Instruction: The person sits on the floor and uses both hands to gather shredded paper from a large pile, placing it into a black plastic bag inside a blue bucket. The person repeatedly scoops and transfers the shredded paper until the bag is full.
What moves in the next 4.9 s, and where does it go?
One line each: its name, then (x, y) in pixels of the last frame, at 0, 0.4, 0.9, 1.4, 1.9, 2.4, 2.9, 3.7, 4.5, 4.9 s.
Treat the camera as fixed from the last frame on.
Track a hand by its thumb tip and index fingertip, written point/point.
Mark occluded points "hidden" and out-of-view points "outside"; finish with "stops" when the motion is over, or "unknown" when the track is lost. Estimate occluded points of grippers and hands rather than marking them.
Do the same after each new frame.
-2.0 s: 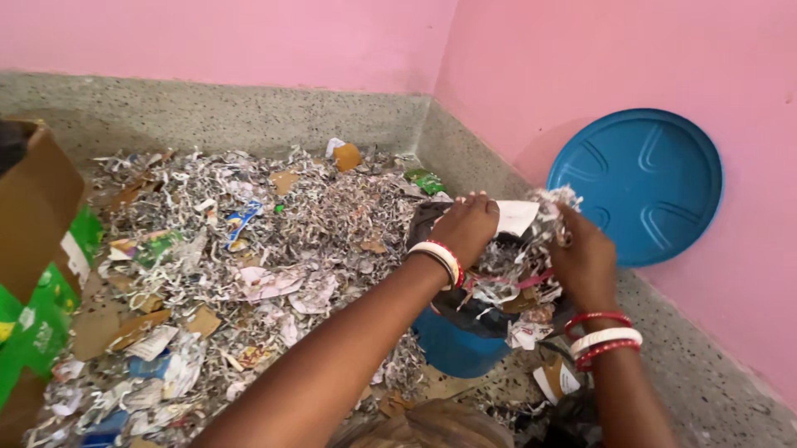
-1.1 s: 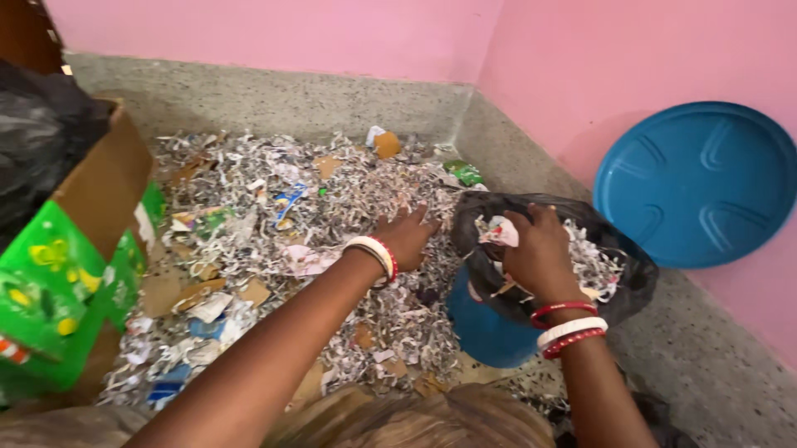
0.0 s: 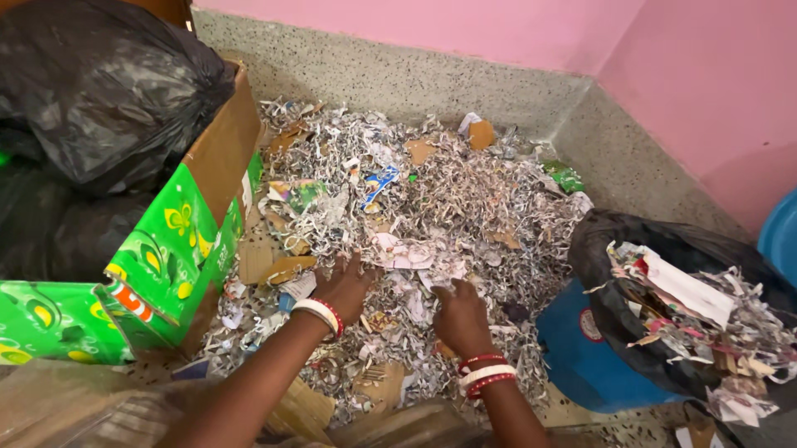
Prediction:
bunch of shredded paper with crumpled sheets: (398, 299) (390, 302) (386, 307) (395, 304) (407, 284) (441, 254) (530, 212) (716, 270) (680, 290) (669, 284)
flattened blue carton: (263, 353) (263, 353) (263, 353) (268, 352) (293, 314) (324, 273) (411, 232) (617, 255) (581, 262) (553, 287)
left hand: (352, 302)/(378, 268) (353, 331)/(360, 286) (346, 337)/(359, 300) (337, 327)/(354, 290) (343, 293)/(359, 270) (375, 261)/(403, 232) (482, 219)/(509, 194) (730, 275)/(778, 259) (699, 332)/(709, 293) (663, 299)/(668, 252)
right hand: (445, 307)/(436, 287) (418, 324)/(416, 299) (408, 336)/(410, 300) (441, 323)/(423, 304) (459, 297)/(445, 278) (493, 271)/(480, 252) (591, 244)/(577, 218) outside (703, 341)/(698, 307) (701, 291)/(696, 249)

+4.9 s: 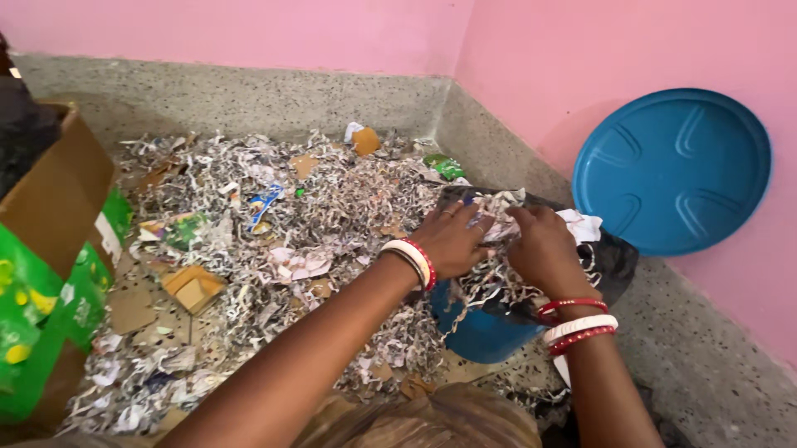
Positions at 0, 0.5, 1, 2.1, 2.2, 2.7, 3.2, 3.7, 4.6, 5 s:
bunch of shredded paper with crumpled sheets: (517, 243) (527, 258) stops
bunch of shredded paper with cardboard scraps: hidden hidden hidden (281, 353) (282, 355) (295, 352) (290, 347) (292, 345) (299, 323) (321, 280)
flattened blue carton: (430, 265) (408, 299) stops
left hand: (491, 254)/(491, 215) (370, 272)/(378, 225) (292, 308)/(296, 262) (278, 402)/(262, 326) (280, 403)/(264, 324) (274, 386)/(268, 363) (258, 349)/(261, 331) (278, 408)/(275, 331) (264, 356)/(277, 313) (284, 310)/(303, 269)
right hand: (519, 241)/(510, 208) (408, 260)/(397, 230) (344, 294)/(335, 269) (273, 350)/(283, 305) (275, 362)/(281, 317) (305, 358)/(311, 317) (312, 354)/(306, 318) (303, 359)/(302, 319) (334, 327)/(315, 293) (359, 296)/(343, 263)

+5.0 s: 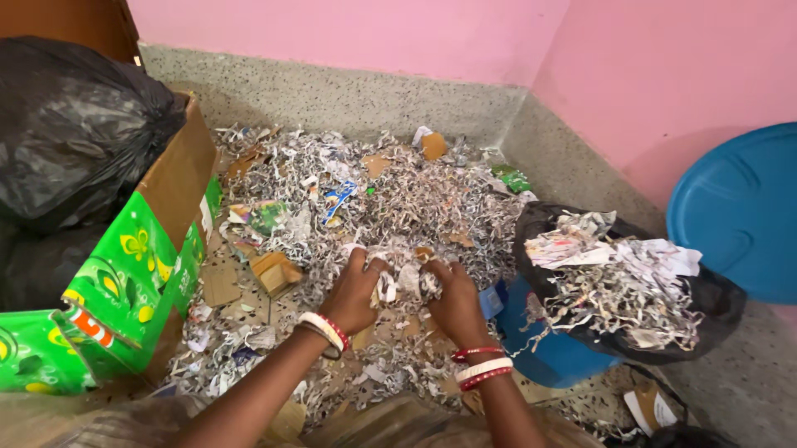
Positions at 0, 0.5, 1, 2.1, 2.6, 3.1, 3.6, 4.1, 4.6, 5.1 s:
black plastic bin liner: (626, 284) (626, 284) (626, 284) (626, 284) (626, 284) (611, 270) (616, 266) (619, 268) stops
bunch of shredded paper with cardboard scraps: (401, 280) (513, 223) (675, 205) (619, 260) (616, 262) (634, 259) stops
left hand: (366, 305)/(387, 267) (457, 245)/(483, 197) (603, 222)/(645, 170) (603, 275)/(589, 241) (546, 278)/(549, 249) (543, 302)/(568, 274) (548, 306)/(555, 275) (549, 269)/(563, 269) (563, 257)/(562, 259) (555, 278)/(566, 275)
right hand: (438, 300)/(426, 266) (525, 248)/(524, 207) (672, 227)/(693, 188) (608, 282)/(638, 255) (567, 292)/(571, 262) (566, 280)/(569, 268) (570, 274)/(573, 280) (581, 279)/(570, 271) (584, 302)/(591, 275) (641, 242)/(632, 249)

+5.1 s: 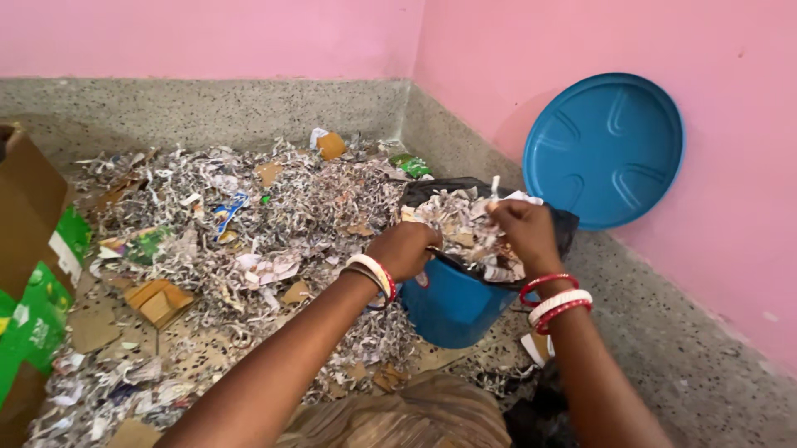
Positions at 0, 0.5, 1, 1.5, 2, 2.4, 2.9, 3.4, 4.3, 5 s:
left hand: (426, 253)/(436, 249) (429, 238)/(433, 230) (437, 231)/(457, 216) (443, 266)/(447, 257) (439, 291)/(444, 285) (445, 253)/(449, 247) (462, 233)/(455, 226) (403, 237)/(412, 207) (410, 209)/(406, 230) (413, 213)/(408, 210)
right hand: (489, 207)/(487, 215) (447, 254)/(448, 244) (476, 232)/(475, 234) (492, 260)/(491, 236) (477, 258)/(478, 254) (486, 235)/(472, 225) (501, 233)/(501, 233) (473, 224)/(474, 233) (454, 236)/(457, 230) (471, 251)/(478, 247)

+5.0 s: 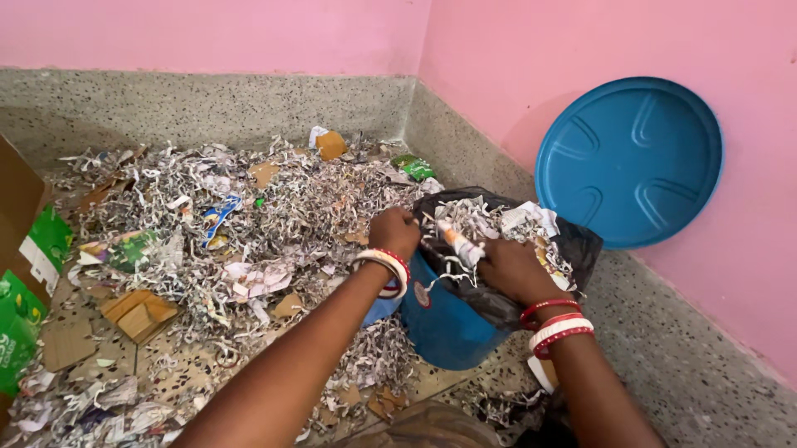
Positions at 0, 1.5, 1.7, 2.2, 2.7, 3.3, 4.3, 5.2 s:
black plastic bin liner: (506, 256) (503, 253) (503, 252) (501, 236) (500, 241) (494, 244) (501, 233) (502, 240)
left hand: (417, 220)/(411, 217) (436, 227)/(393, 198) (438, 221)/(422, 222) (418, 180)/(414, 189) (429, 199)/(410, 177) (418, 213)/(420, 195) (445, 226)/(447, 196) (451, 227)/(437, 185)
right hand: (481, 264)/(488, 260) (572, 254)/(599, 236) (571, 248)/(602, 251) (598, 182)/(607, 193) (579, 199)/(602, 195) (562, 233)/(557, 219) (545, 223)/(567, 195) (563, 243)/(560, 212)

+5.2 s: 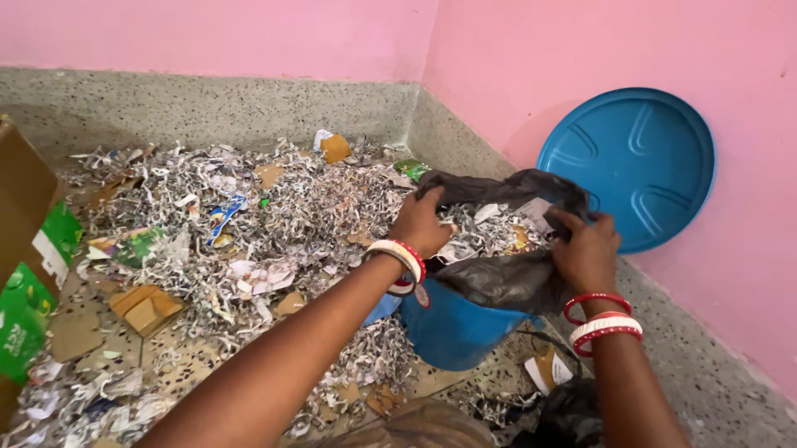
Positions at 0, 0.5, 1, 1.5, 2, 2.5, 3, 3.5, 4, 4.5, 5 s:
bunch of paper shreds with pinkish crumpled paper: (261, 276) (261, 276) (261, 276) (261, 276) (261, 276) (252, 280) (243, 298) (242, 327) (242, 340) (250, 289) (267, 241)
left hand: (451, 228)/(438, 187) (455, 253)/(444, 221) (365, 247)/(365, 225) (264, 268)/(262, 240) (234, 294)/(242, 262) (231, 306)/(233, 267) (233, 331)/(227, 287) (219, 345)/(233, 320) (213, 351)/(231, 336) (206, 306)/(221, 298) (219, 251)/(242, 241)
right hand: (561, 246)/(558, 216) (531, 265)/(516, 259) (430, 240)/(426, 230) (325, 271)/(327, 252) (297, 291)/(297, 266) (272, 302)/(270, 274) (252, 323)/(252, 281) (259, 342)/(251, 308) (273, 349)/(251, 322) (296, 296)/(266, 269) (321, 247)/(292, 217)

